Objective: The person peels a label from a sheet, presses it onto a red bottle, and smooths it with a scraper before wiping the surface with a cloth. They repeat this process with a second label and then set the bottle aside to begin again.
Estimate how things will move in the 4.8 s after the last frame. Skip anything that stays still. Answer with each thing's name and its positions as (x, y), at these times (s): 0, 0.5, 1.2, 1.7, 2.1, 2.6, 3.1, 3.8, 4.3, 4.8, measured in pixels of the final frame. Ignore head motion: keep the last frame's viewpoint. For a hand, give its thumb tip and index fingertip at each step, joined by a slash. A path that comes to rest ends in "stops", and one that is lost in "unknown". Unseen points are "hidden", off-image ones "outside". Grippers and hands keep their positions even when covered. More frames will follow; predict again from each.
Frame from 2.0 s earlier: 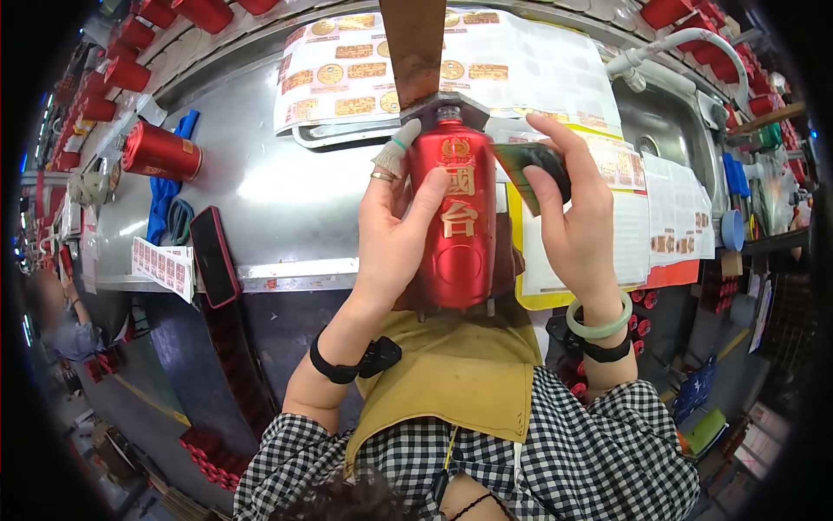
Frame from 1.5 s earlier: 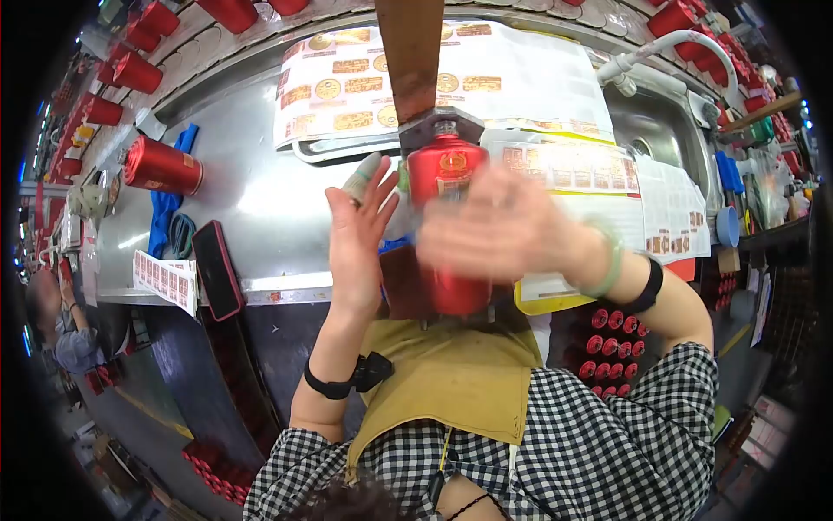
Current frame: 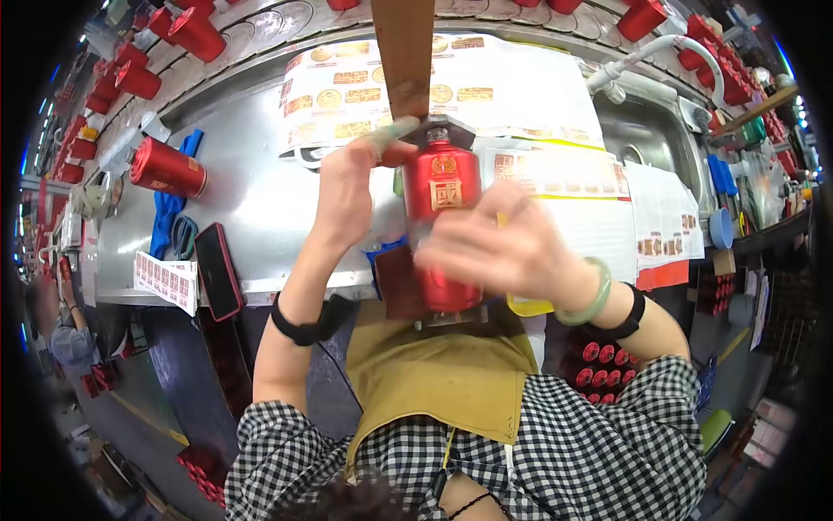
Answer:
red bottle with gold characters: (445, 215) (445, 215) (459, 232) (449, 223) stops
dark green scraper: hidden hidden (539, 150) (546, 192) (545, 195) (546, 198) (520, 126) (489, 61) hidden hidden
left hand: (358, 135)/(410, 126) (303, 201)/(369, 175) (467, 262)/(440, 181) (471, 298)/(480, 218) (460, 251)/(437, 179) (455, 285)/(470, 223) (365, 268)/(356, 185) (359, 262)/(365, 187) (354, 246)/(370, 188) (360, 248)/(372, 195)
right hand: (458, 261)/(433, 249) (451, 308)/(429, 313) (536, 158)/(546, 139) (552, 195)/(564, 174) (555, 191)/(564, 170) (557, 192)/(566, 171) (420, 275)/(399, 258) (478, 56)/(492, 44) (464, 114)/(462, 89) (449, 112)/(453, 99)

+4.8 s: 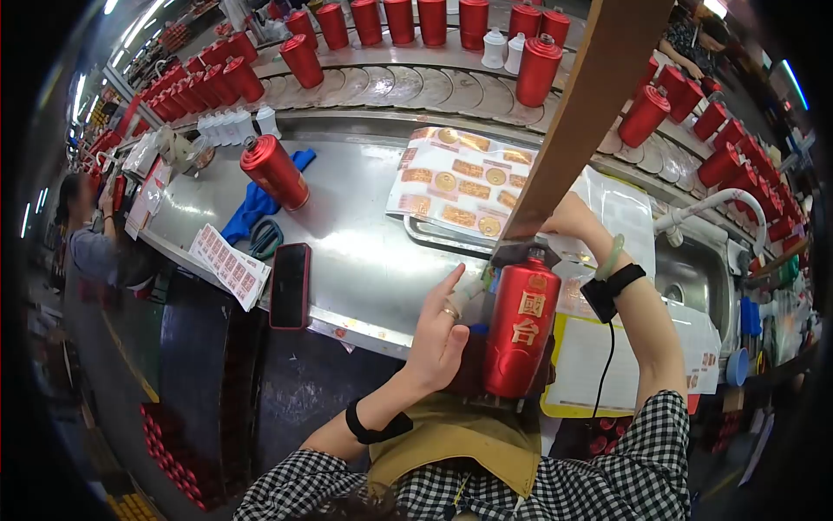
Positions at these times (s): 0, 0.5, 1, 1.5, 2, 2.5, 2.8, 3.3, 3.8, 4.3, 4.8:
dark green scraper: hidden hidden (620, 271) (587, 375) (564, 368) stops
gold medallion label strip: hidden (537, 227) (584, 284) (524, 377) (513, 362) stops
left hand: (464, 326)/(473, 284) (465, 328)/(477, 290) (546, 300)/(558, 253) (498, 378)/(517, 352) (489, 355)/(491, 318) (490, 352)/(492, 323) (489, 358)/(490, 318) (493, 362)/(490, 335) (487, 354)/(488, 323) (488, 352)/(481, 328) (489, 352)/(482, 329)
right hand: (539, 227)/(544, 215) (542, 227)/(545, 225) (593, 278)/(598, 272) (554, 381)/(561, 372) (534, 371)/(545, 370) (519, 386)/(548, 369) (535, 370)/(545, 369) (534, 369)/(542, 361) (540, 361)/(542, 357) (518, 384)/(544, 359) (523, 385)/(545, 360)

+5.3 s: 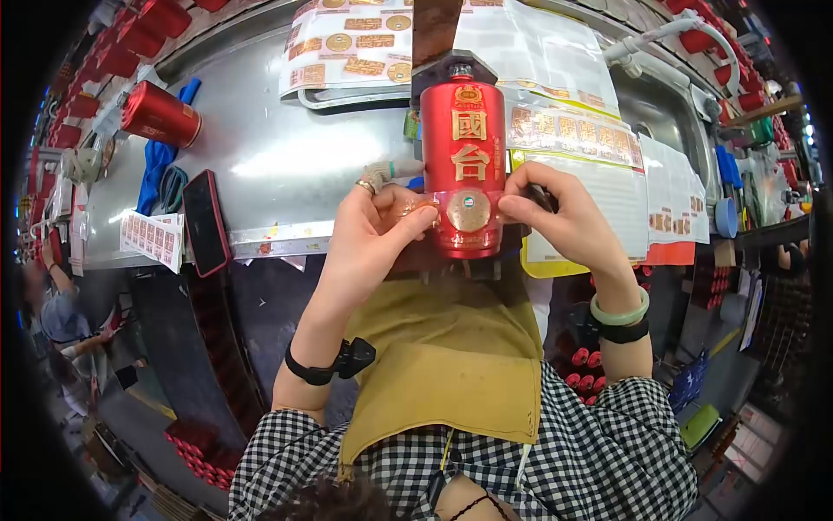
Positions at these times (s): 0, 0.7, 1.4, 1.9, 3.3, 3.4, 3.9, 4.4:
left hand: (430, 208)/(414, 191) (430, 208)/(417, 183) (430, 209)/(417, 174) (430, 211)/(418, 168) (427, 205)/(416, 165) (427, 206)/(416, 166) (422, 203)/(413, 162) (388, 192)/(369, 154)
right hand: (504, 204)/(510, 204) (504, 205)/(510, 204) (504, 206)/(510, 205) (504, 207)/(510, 206) (502, 208)/(506, 204) (502, 206)/(509, 203) (502, 208)/(512, 200) (470, 278)/(514, 157)

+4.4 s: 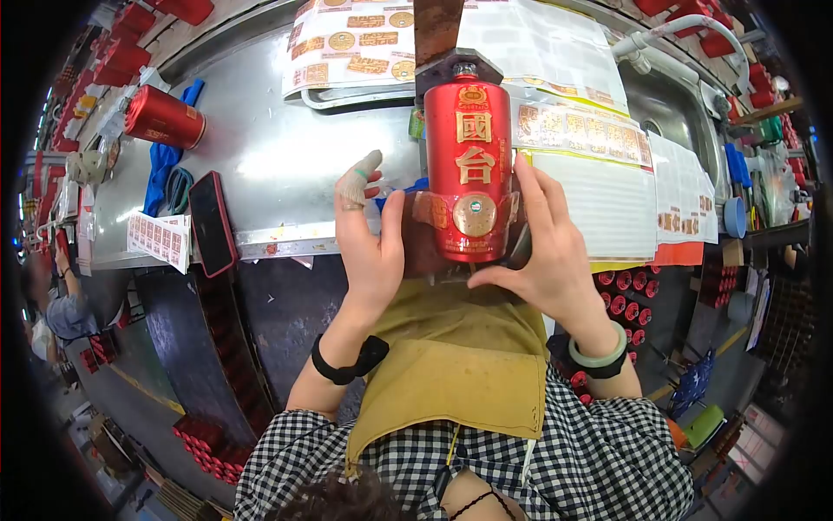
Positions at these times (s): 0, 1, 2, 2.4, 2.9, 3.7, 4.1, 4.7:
left hand: (393, 194)/(372, 155) (431, 212)/(415, 189) (433, 214)/(416, 166) (431, 215)/(416, 193) (432, 218)/(415, 164) (432, 209)/(409, 159) (431, 205)/(412, 169) (480, 266)/(431, 189)
right hand: (475, 281)/(520, 159) (493, 220)/(509, 162) (487, 217)/(505, 164) (485, 214)/(506, 159) (485, 215)/(504, 162) (475, 217)/(504, 159) stops

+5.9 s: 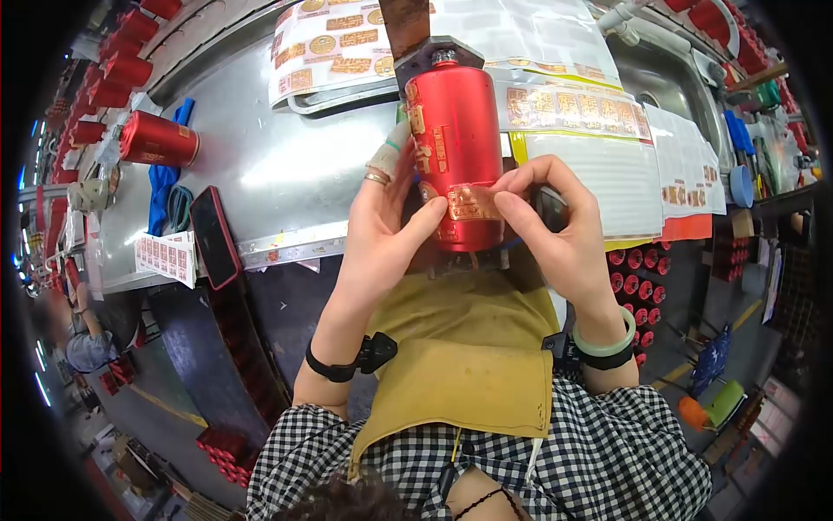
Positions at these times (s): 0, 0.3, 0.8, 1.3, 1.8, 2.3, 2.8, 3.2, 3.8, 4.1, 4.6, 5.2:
dark green scraper: (549, 208) (546, 202) (544, 200) (540, 199) (540, 200) (540, 199) (539, 199) (550, 191) (500, 205) (535, 188) (545, 148) (535, 212)
right hand: (502, 202)/(505, 192) (501, 197)/(502, 184) (500, 194)/(500, 192) (499, 192)/(499, 193) (497, 189)/(501, 192) (497, 191)/(497, 195) (497, 189)/(496, 194) (514, 173)/(513, 170) (505, 198)/(506, 165) (542, 179)/(541, 154) (556, 137)/(538, 123) (489, 227)/(496, 169)

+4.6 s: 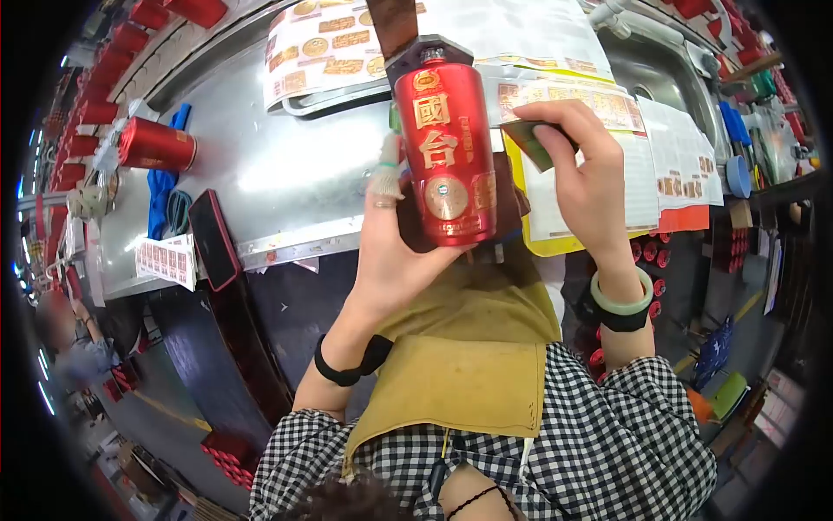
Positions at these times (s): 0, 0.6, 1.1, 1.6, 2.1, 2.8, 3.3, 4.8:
dark green scraper: (534, 141) (527, 205) (524, 204) (521, 202) (519, 186) stops
gold medallion label strip: (446, 197) (456, 194) stops
left hand: (466, 230)/(392, 140) (419, 201)/(403, 142) (427, 208)/(402, 144) (427, 209)/(401, 144) (426, 183)/(399, 125) (441, 210)/(397, 131) (454, 240)/(437, 193) (411, 196)/(421, 159)
right hand: (545, 130)/(526, 116) (481, 221)/(487, 163) (475, 219)/(487, 166) (468, 216)/(482, 163) (476, 188)/(480, 152) (471, 180)/(480, 146) (472, 180)/(478, 146) (463, 214)/(485, 146)

